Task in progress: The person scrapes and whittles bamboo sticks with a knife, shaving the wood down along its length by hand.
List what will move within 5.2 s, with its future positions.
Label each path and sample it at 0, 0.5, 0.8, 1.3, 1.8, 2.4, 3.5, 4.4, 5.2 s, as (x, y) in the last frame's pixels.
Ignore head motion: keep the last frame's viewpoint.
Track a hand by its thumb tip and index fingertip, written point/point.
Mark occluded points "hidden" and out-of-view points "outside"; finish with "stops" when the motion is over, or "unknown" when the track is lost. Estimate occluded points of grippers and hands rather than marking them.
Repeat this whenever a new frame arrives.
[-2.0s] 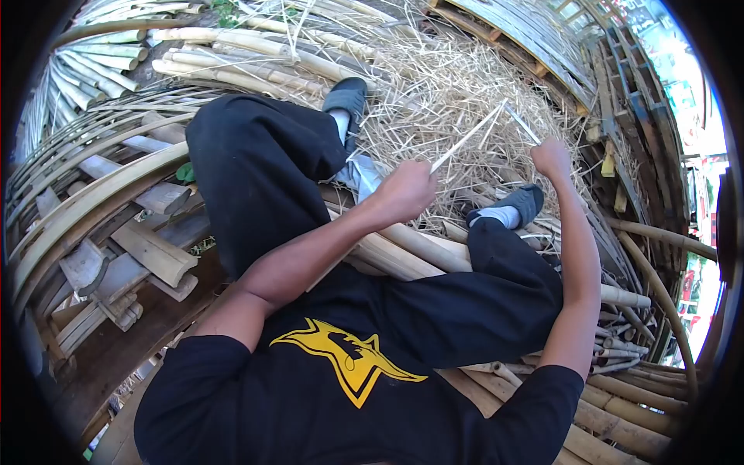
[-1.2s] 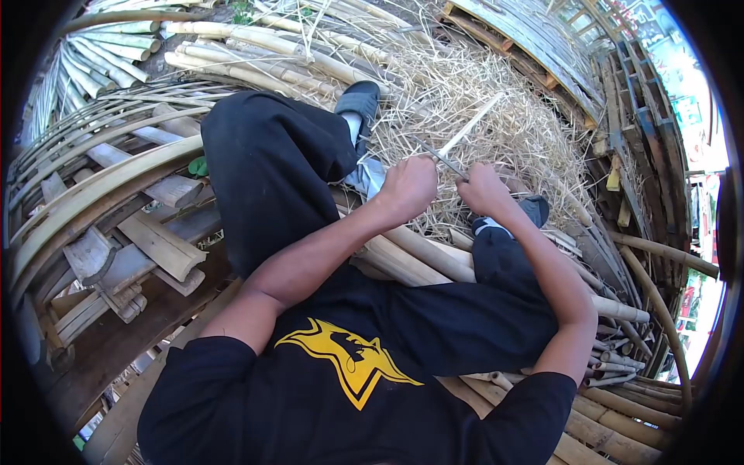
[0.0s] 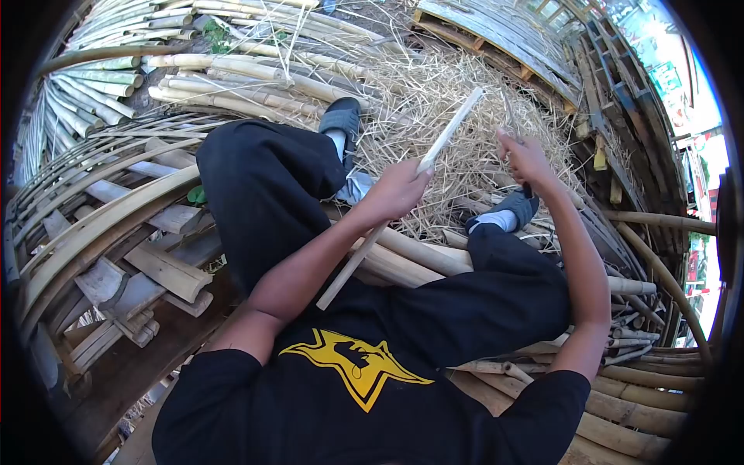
thin bamboo stick: (418, 173) (443, 164) (434, 161) (431, 170) (435, 175) (424, 171) (432, 171) (433, 174) (421, 187)
black-handled knife: (515, 133) (501, 125) (462, 151) (449, 151) (529, 147) hidden (445, 159) (514, 155) (517, 141)
left hand: (436, 171)/(420, 182) (448, 168)/(439, 186) (436, 159)/(436, 176) (438, 159)/(439, 172) (444, 172)/(447, 184) (436, 177)/(427, 179) (434, 171)/(424, 173) (441, 166)/(437, 188) (425, 191)/(415, 194)
right hand: (499, 134)/(507, 159) (482, 125)/(484, 150) (459, 158)/(481, 176) (462, 161)/(471, 164) (526, 154)/(536, 160) (482, 154)/(490, 155) (459, 173)/(469, 172) (509, 161)/(520, 172) (518, 157)/(524, 158)

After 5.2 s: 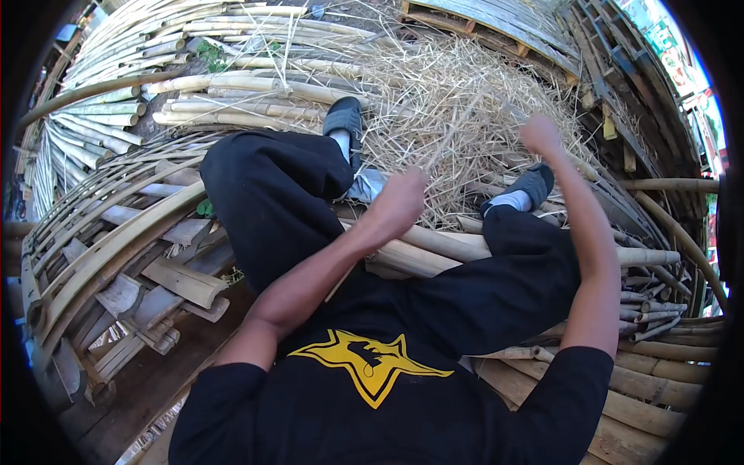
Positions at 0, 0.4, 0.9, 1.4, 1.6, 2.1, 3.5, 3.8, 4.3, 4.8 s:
thin bamboo stick: (424, 174) (411, 177) (422, 177) (460, 170) (470, 162) (499, 154) (475, 143) (481, 144) (465, 122) (458, 123)
black-handled knife: (520, 117) (534, 129) (498, 101) (531, 98) (543, 102) (566, 133) (556, 90) (556, 82) (523, 99) (487, 99)
left hand: (429, 178)/(419, 183) (421, 177)/(410, 194) (426, 178)/(428, 202) (455, 197)/(447, 204) (458, 206)/(444, 208) (432, 207)/(419, 199) (456, 178)/(439, 171) (472, 155)/(473, 169) (472, 125)/(476, 137) (476, 120)/(463, 135)
right hand: (523, 134)/(529, 134) (533, 136)/(541, 146) (478, 104)/(478, 126) (513, 98)/(517, 120) (525, 99)/(530, 122) (567, 111)/(567, 128) (541, 83)/(541, 95) (539, 84)/(534, 99) (513, 103)/(525, 124) (494, 117)/(510, 131)

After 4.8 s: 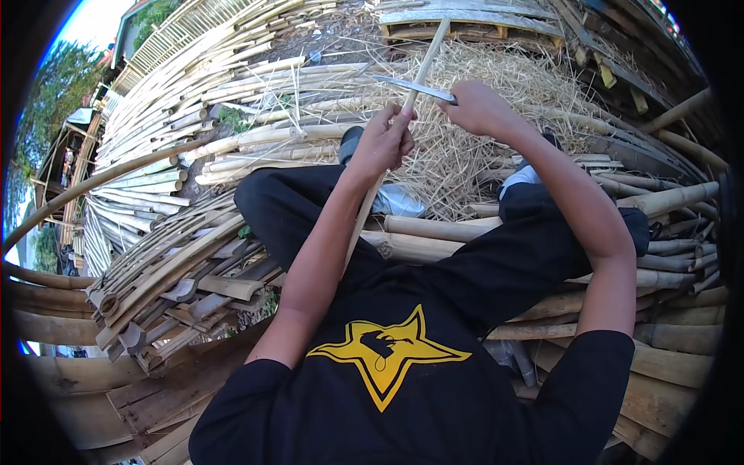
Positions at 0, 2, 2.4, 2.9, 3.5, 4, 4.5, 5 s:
thin bamboo stick: (402, 120) hidden (374, 194) (378, 186) (376, 191) (353, 211) (367, 184) (348, 211)
black-handled knife: (430, 91) hidden (401, 141) (385, 162) (402, 163) (466, 88) (381, 148) (513, 80)

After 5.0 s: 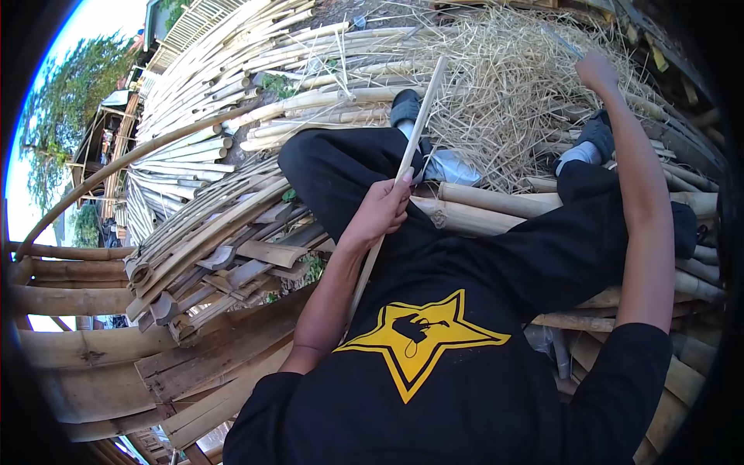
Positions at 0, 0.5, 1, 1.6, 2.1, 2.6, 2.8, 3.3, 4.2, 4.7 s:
thin bamboo stick: (402, 176) (418, 148) (386, 177) (427, 143) (404, 132) (394, 31) (391, 28) (384, 14) (425, 12) (422, 39)
black-handled knife: (572, 49) (432, 113) (584, 41) (443, 108) (565, 49) (466, 53) (464, 52) (495, 34) outside (535, 33)
left hand: (412, 173)/(402, 201) (424, 147)/(413, 176) (391, 173)/(384, 202) (431, 133)/(420, 161) (412, 119)/(414, 141) (378, 11)/(409, 9) (365, 1)/outside (383, 21)/(336, 10) (439, 21)/(427, 23) (421, 18)/(442, 27)
right hand: (579, 62)/(583, 62) (464, 121)/(468, 119) (586, 56)/(592, 60) (475, 103)/(480, 101) (566, 58)/(577, 64) (447, 68)/(449, 84) (453, 67)/(453, 82) (502, 49)/(528, 53) outside/(553, 10) (512, 29)/(530, 49)

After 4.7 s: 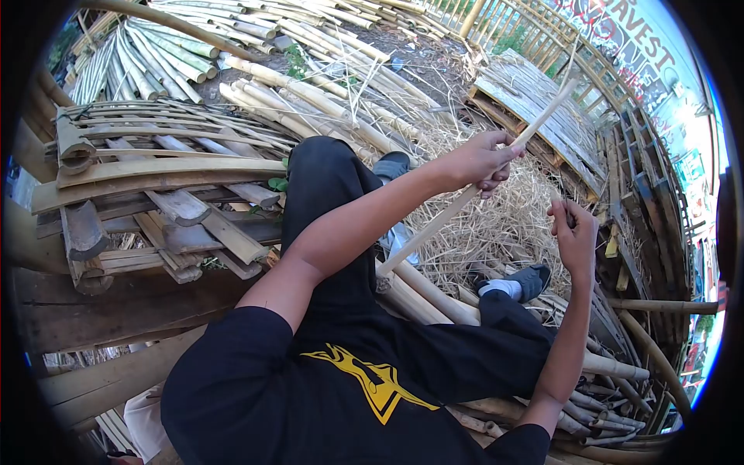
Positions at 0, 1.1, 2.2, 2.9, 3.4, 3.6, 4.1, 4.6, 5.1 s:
thin bamboo stick: (502, 159) (492, 167) (488, 174) (488, 179) (486, 184) (492, 185) (487, 179) (472, 194) (464, 201)
black-handled knife: (567, 212) (546, 211) (537, 195) (525, 185) (511, 182) (517, 175) (500, 178) (487, 186) (570, 208)
left hand: (519, 149)/(520, 163) (513, 162)/(508, 178) (513, 176)/(504, 182) (511, 178)/(506, 188) (508, 183)/(498, 193) (509, 187)/(500, 198) (502, 181)/(495, 190) (488, 194)/(477, 199) (478, 193)/(473, 207)
right hand: (558, 200)/(554, 217) (539, 208)/(539, 223) (530, 196)/(533, 218) (523, 193)/(531, 212) (506, 199)/(516, 215) (509, 191)/(516, 212) (506, 195)/(514, 206) (501, 200)/(508, 203) (568, 220)/(573, 231)

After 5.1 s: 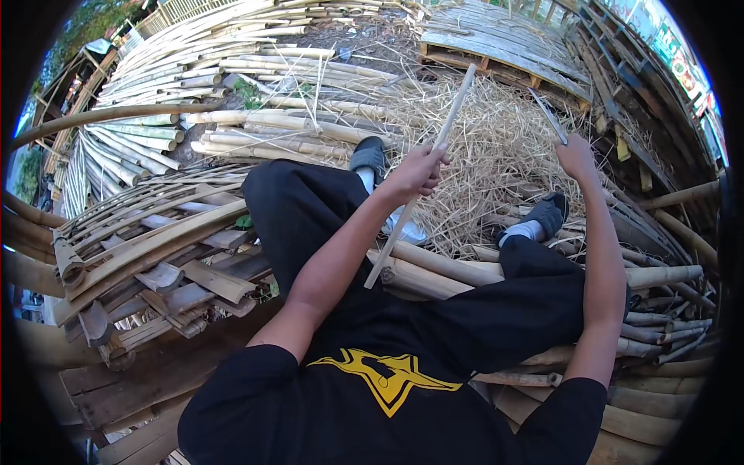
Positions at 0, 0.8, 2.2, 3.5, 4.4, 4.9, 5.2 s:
thin bamboo stick: (430, 163) (416, 171) (426, 181) (423, 186) (422, 188) (424, 193) (422, 205)
black-handled knife: (555, 124) (493, 152) (471, 159) (450, 159) (446, 159) (442, 165) (444, 168)
left hand: (441, 149)/(443, 165) (431, 152)/(434, 162) (438, 167)/(445, 178) (439, 169)/(445, 181) (438, 174)/(439, 186) (443, 176)/(440, 188) (442, 183)/(438, 194)
right hand: (557, 139)/(568, 148) (479, 158)/(496, 171) (477, 172)/(493, 183) (463, 173)/(478, 176) (464, 176)/(474, 174) (463, 176)/(470, 176) (472, 171)/(476, 173)

